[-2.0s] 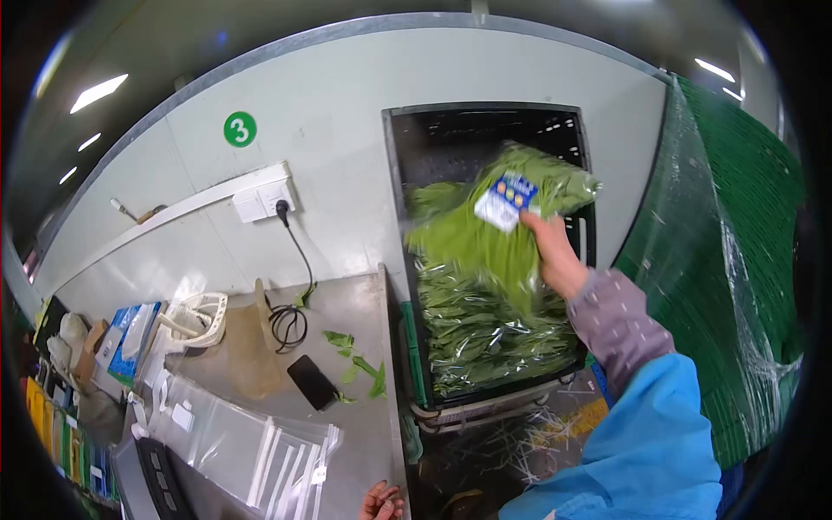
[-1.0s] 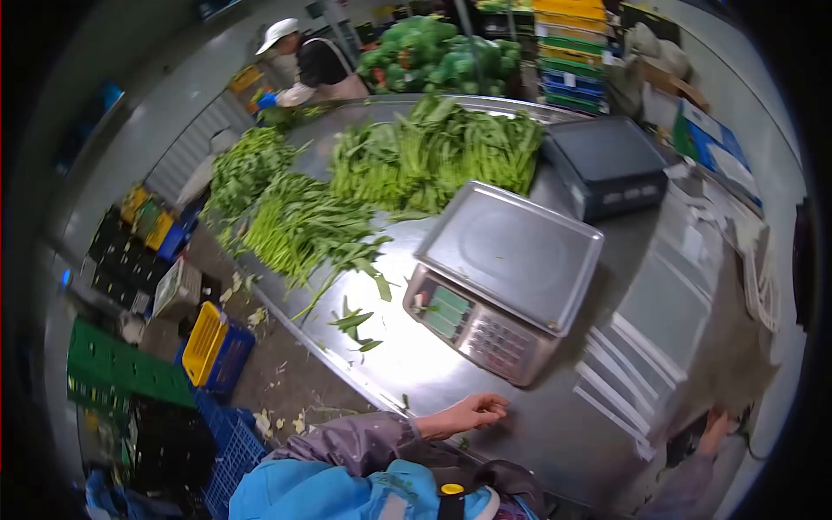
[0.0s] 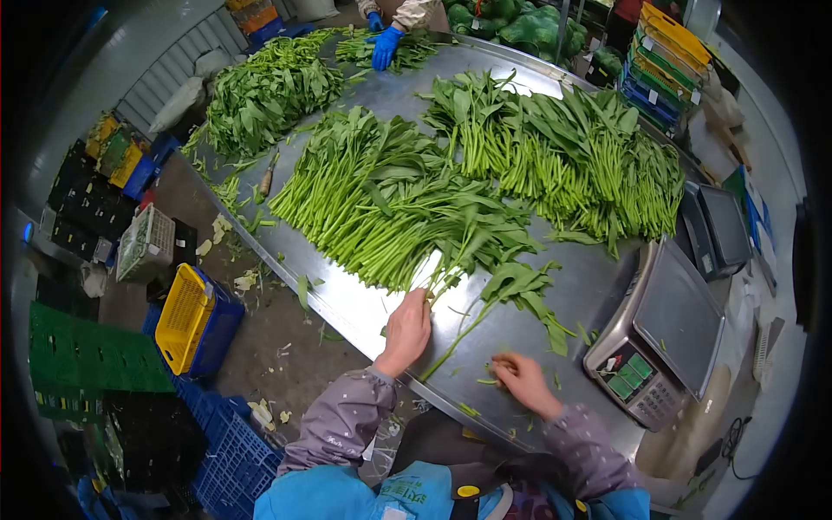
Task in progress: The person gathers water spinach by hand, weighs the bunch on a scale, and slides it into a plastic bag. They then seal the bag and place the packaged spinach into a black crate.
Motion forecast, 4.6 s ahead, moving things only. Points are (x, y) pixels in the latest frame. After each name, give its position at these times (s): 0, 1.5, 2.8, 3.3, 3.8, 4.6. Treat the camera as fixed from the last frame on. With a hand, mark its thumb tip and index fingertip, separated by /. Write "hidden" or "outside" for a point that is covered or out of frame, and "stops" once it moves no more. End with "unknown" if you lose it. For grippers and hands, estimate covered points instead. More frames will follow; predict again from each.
bunch of water spinach: hidden (463, 235) (433, 221) (447, 232) (464, 244) (457, 247)
left hand: (429, 305)/(427, 302) (366, 245)/(363, 237) (398, 256)/(393, 238) (362, 237)/(374, 212) (360, 246)/(368, 213) (430, 271)/(431, 265)
right hand: (499, 369)/(498, 363) (432, 258)/(427, 260) (415, 236)/(420, 236) (446, 251)/(452, 249) (479, 259)/(470, 261) (455, 273)/(446, 274)

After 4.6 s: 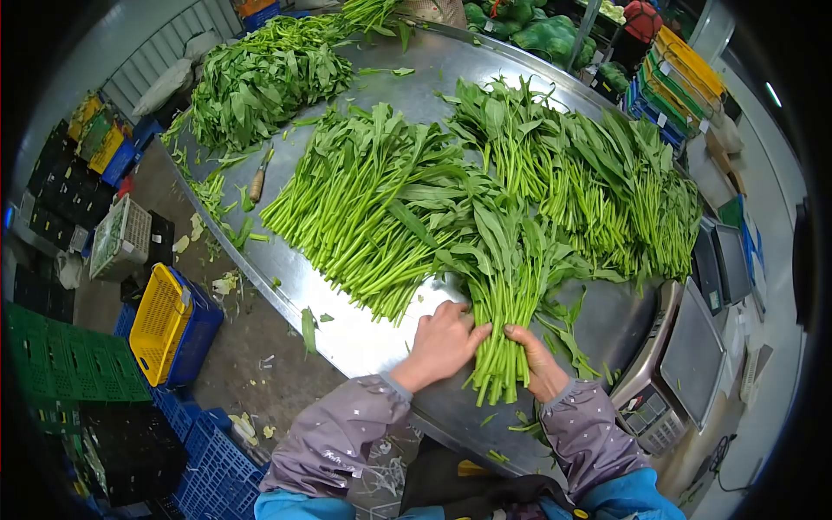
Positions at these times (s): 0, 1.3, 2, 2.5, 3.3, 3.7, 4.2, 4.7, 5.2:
bunch of water spinach: (507, 294) (704, 352) (569, 387) (568, 404) (713, 344) (709, 351) (713, 357) (705, 356) (701, 355)
left hand: (477, 322)/(473, 310) (506, 319)/(522, 295) (552, 441)/(547, 434) (539, 446)/(543, 441) (686, 431)/(689, 414) (704, 376)/(697, 359) (698, 362)/(698, 338) (703, 367)/(710, 361) (635, 442)/(649, 439)
right hand: (507, 327)/(489, 322) (701, 450)/(674, 423) (554, 459)/(558, 433) (571, 452)/(561, 443) (704, 419)/(711, 394) (712, 380)/(705, 376) (716, 381)/(721, 372) (693, 440)/(694, 437) (604, 489)/(609, 468)

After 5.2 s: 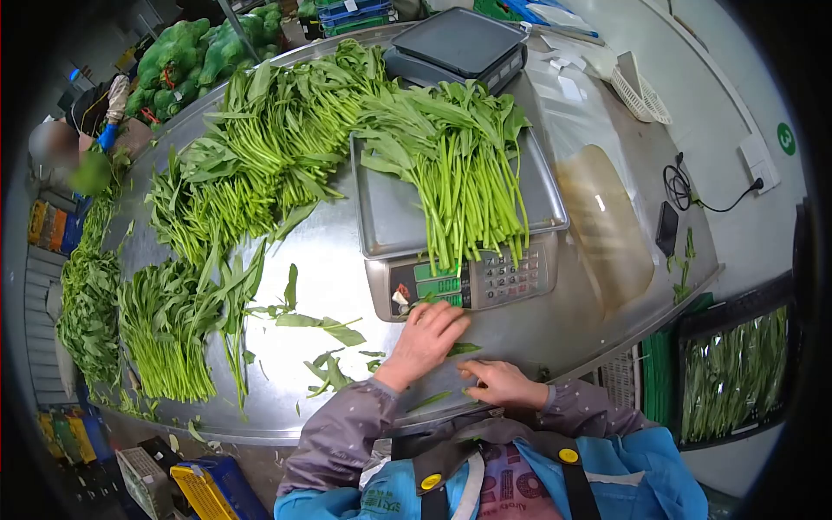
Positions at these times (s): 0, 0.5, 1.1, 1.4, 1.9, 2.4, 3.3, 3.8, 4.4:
bunch of water spinach: (455, 166) (455, 166) (455, 166) (455, 166) (497, 164) (596, 207) (615, 257) (622, 353) (632, 323)
tan translucent wrapping sheet: (605, 224) (605, 224) (604, 239) (599, 255) (599, 255) (599, 255) (613, 305) (614, 365) (622, 334)
left hand: (444, 331)/(456, 317) (272, 375)/(265, 363) (306, 311)/(297, 291) (363, 224)/(355, 206) (513, 198)/(506, 189) (608, 262)/(593, 245) (578, 271)/(572, 267) (609, 334)/(621, 312) (627, 295)/(632, 283)
right hand: (471, 392)/(460, 366) (468, 399)/(461, 380) (605, 315)/(612, 281) (570, 234)/(580, 206) (532, 197)/(536, 183) (617, 263)/(616, 243) (650, 286)/(655, 286) (621, 332)/(607, 308) (642, 368)/(639, 323)

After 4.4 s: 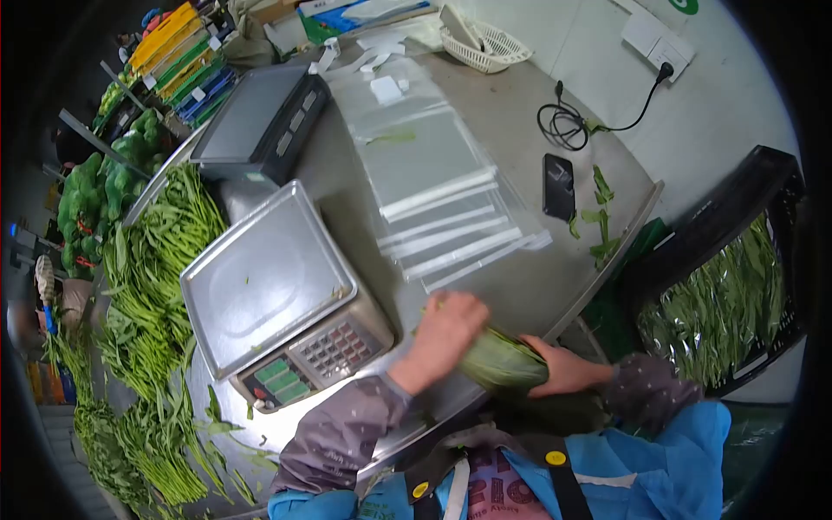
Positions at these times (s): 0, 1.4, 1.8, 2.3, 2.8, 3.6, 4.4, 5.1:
bunch of water spinach: (497, 356) (535, 315) (534, 314) (528, 309) (500, 322) (464, 335) (442, 309) (445, 296)
tan translucent wrapping sheet: (502, 361) (526, 332) (523, 331) (514, 320) (491, 331) (458, 328) (431, 320) (448, 289)
clear plastic bag with blue label: (413, 143) (428, 126) (432, 127) (467, 183) (486, 253) (464, 324) (451, 330) (446, 287)
left hand: (471, 332)/(474, 315) (417, 184)/(416, 177) (417, 157)/(416, 156) (477, 245)/(477, 234) (455, 328)/(449, 308) (436, 440)/(437, 435) (355, 273)/(375, 239) (413, 348)/(424, 334)
right hand: (531, 401)/(522, 341) (556, 377)/(574, 321) (555, 377)/(574, 321) (545, 370)/(566, 314) (508, 340)/(520, 291) (527, 422)/(526, 417) (665, 178)/(655, 213) (526, 236)/(503, 198)

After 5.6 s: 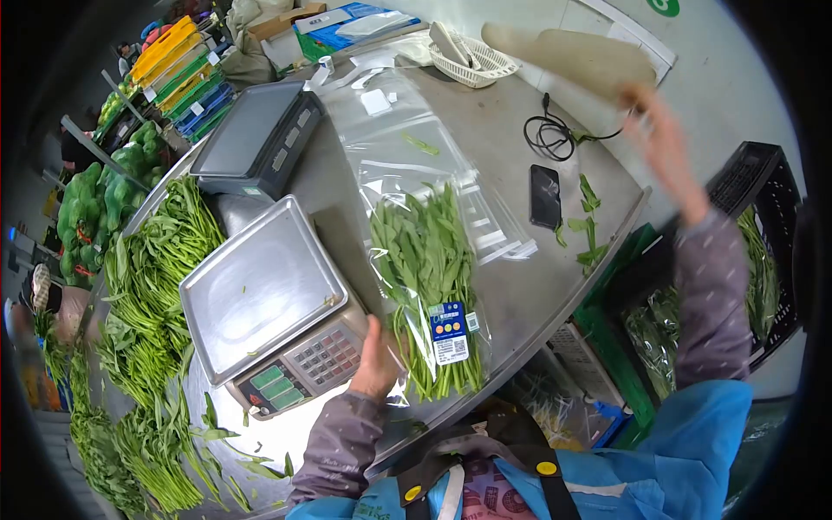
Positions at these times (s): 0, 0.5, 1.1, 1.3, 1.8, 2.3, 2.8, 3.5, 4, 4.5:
bunch of water spinach: (429, 283) (444, 275) (464, 305) (462, 306) (462, 308) (457, 306) (483, 266) (451, 259) stops
tan translucent wrapping sheet: (578, 60) (559, 107) stops
clear plastic bag with blue label: (426, 276) (441, 265) (463, 300) (461, 301) (461, 303) (456, 300) (482, 252) (454, 275) stops
left hand: (374, 316)/(410, 317) (442, 331)/(430, 309) (458, 359)/(454, 350) (452, 367)/(449, 362) (415, 307)/(419, 308) (408, 307)/(413, 306) (413, 302)/(413, 304) (405, 343)/(421, 344) (412, 383)/(425, 388) (401, 380)/(413, 385)
right hand: (626, 119)/(625, 96) (508, 298)/(493, 281) (492, 308)/(494, 297) (499, 313)/(497, 305) (511, 240)/(509, 243) (507, 235)/(505, 238) (577, 231)/(568, 236) (520, 311)/(524, 291) (444, 385)/(444, 372) (467, 418)/(468, 414)

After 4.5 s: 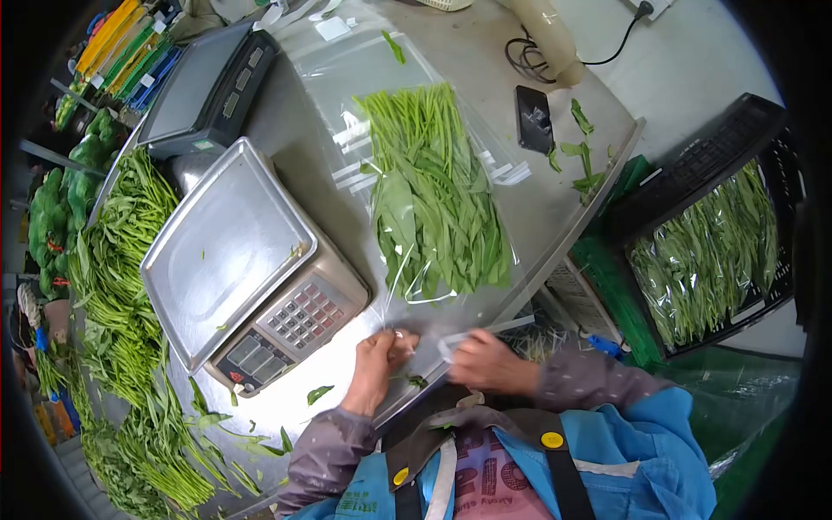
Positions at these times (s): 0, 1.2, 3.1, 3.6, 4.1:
bunch of water spinach: (432, 192) (434, 201) (763, 260) (752, 215) (744, 192)
clear plastic bag with blue label: (434, 211) (434, 201) (763, 260) (752, 215) (744, 192)
left hand: (390, 333)/(405, 337) (390, 279)/(387, 278) (465, 277)/(466, 264) unknown
right hand: (470, 371)/(471, 366) (501, 221)/(513, 228) (761, 314)/(755, 297) unknown

